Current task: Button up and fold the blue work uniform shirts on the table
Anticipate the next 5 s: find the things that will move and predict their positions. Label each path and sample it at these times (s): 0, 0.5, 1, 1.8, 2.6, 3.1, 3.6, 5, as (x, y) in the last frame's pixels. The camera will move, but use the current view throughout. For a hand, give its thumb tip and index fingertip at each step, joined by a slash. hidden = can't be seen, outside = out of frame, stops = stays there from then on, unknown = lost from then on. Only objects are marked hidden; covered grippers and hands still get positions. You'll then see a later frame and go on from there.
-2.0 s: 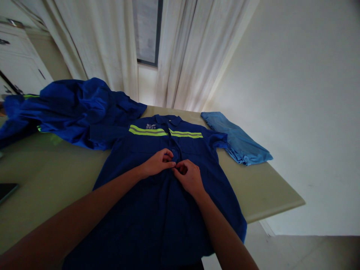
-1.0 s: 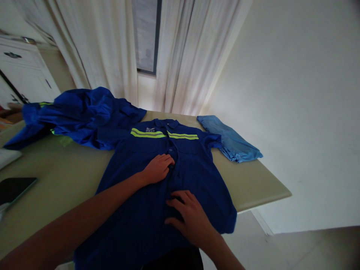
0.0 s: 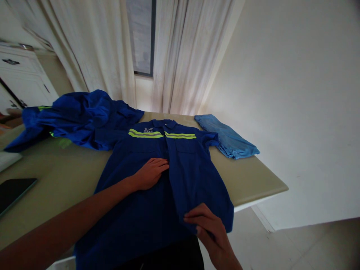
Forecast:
blue short-sleeved work shirt with reflective stripes: (164, 173) (165, 171) (164, 166) (168, 164) (169, 166) (167, 166) (168, 170) (170, 176)
left hand: (159, 172)/(170, 170) (170, 158)/(171, 151) (166, 160)/(169, 154) (133, 133)/(131, 131) (118, 126)/(112, 119) (110, 122)/(110, 115) (146, 145)/(142, 138) outside/(124, 252)
right hand: (188, 230)/(176, 225) (175, 148)/(172, 143) (159, 136)/(162, 131) (165, 134)/(168, 129) (165, 134)/(169, 130) (165, 134)/(170, 130) (184, 147)/(187, 141) (240, 211)/(239, 217)

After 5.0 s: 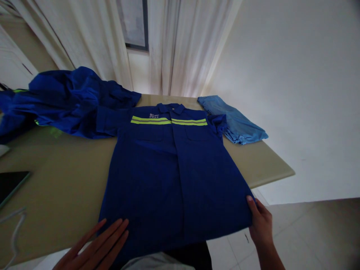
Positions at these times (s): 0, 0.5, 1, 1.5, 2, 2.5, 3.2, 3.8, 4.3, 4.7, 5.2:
blue short-sleeved work shirt with reflective stripes: (173, 164) (173, 162) (172, 161) (172, 155) (171, 151) (173, 152) (173, 154) (174, 154) (173, 153) stops
left hand: (109, 261)/(130, 239) (169, 236)/(173, 212) (175, 240)/(176, 228) (178, 138)/(177, 128) (178, 138)/(177, 128) (178, 138)/(176, 128) (161, 123)/(163, 122) (155, 119)/(150, 113) (161, 122)/(163, 121) (164, 125)/(163, 121) (163, 124)/(162, 121)
right hand: (245, 197)/(243, 201) (236, 183)/(235, 167) (222, 169)/(221, 162) (189, 159)/(188, 145) (182, 106)/(186, 103) (190, 118)/(186, 117) (191, 125)/(184, 117) (173, 124)/(177, 118) (168, 120)/(171, 115) (202, 120)/(200, 114) (208, 114)/(206, 112)

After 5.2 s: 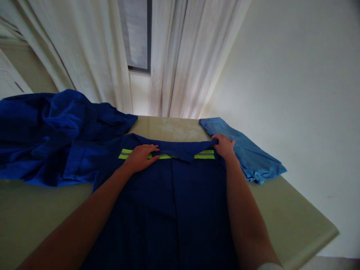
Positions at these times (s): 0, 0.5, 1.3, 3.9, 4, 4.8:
left hand: (159, 157)/(159, 150) (159, 156)/(159, 151) (159, 156)/(159, 151) (106, 143)/(97, 141) (118, 139)/(115, 137) (139, 166)/(146, 159)
right hand: (213, 142)/(211, 140) (220, 145)/(215, 139) (214, 133)/(218, 140) (163, 157)/(166, 144) stops

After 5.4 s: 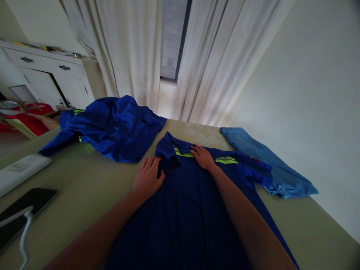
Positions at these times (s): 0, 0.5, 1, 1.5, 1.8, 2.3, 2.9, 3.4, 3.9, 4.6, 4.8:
blue short-sleeved work shirt with reflective stripes: (195, 198) (189, 196) (189, 195) (189, 196) (189, 196) (186, 198) (191, 201) stops
left hand: (161, 170)/(162, 159) (152, 166)/(159, 166) (155, 165)/(156, 161) (156, 167)/(154, 171) (157, 169)/(157, 170) (155, 170)/(165, 158) (152, 158)/(152, 160) (160, 165)/(156, 157) (147, 161)/(151, 149) (155, 171)/(160, 173) (153, 171)/(161, 171)
right hand: (191, 150)/(190, 148) (162, 135)/(165, 139) (165, 132)/(167, 140) (169, 139)/(170, 142) (166, 140)/(171, 143) (172, 141)/(174, 136) (176, 150)/(174, 149) (177, 150)/(175, 149) (175, 154)/(178, 143) (183, 154)/(179, 148) (185, 153)/(181, 143)

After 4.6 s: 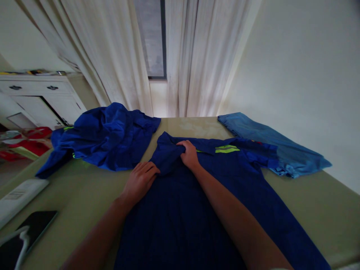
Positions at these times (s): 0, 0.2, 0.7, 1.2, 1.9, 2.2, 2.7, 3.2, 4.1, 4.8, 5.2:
blue short-sleeved work shirt with reflective stripes: (193, 195) (194, 195) (195, 195) (195, 194) (191, 190) (191, 189) (191, 192) (191, 193) (190, 188) (189, 185) (191, 186)
left hand: (153, 174)/(159, 175) (152, 174)/(160, 172) (150, 170)/(158, 159) (148, 163)/(152, 154) (145, 167)/(152, 157) (150, 172)/(159, 165) (153, 175)/(166, 171) (158, 171)/(163, 162) (170, 159)/(165, 150) (178, 151)/(177, 140) (222, 168)/(218, 156)
right hand: (180, 151)/(175, 146) (182, 150)/(176, 140) (174, 153)/(171, 141) (173, 151)/(169, 142) (165, 138)/(165, 139) (166, 136)/(165, 138) (165, 136)/(167, 140) (162, 137)/(167, 143) (157, 140)/(161, 134) (253, 148)/(260, 144) (250, 149)/(248, 149)

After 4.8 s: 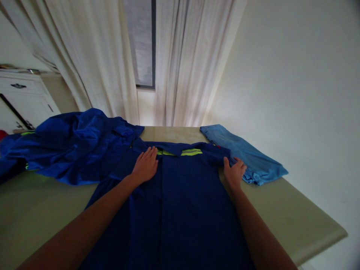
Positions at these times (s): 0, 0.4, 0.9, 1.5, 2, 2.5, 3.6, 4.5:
left hand: (157, 161)/(157, 150) (199, 178)/(196, 166) (198, 152)/(199, 152) (200, 160)/(201, 164) (204, 167)/(207, 162) (202, 166)/(205, 165) (190, 146)/(192, 148) (201, 148)/(200, 147)
right hand: (226, 158)/(232, 155) (224, 160)/(222, 159) (202, 171)/(199, 176) (215, 158)/(214, 158) (220, 158)/(227, 156) (214, 158)/(216, 157) (208, 166)/(202, 156) (203, 170)/(199, 166)

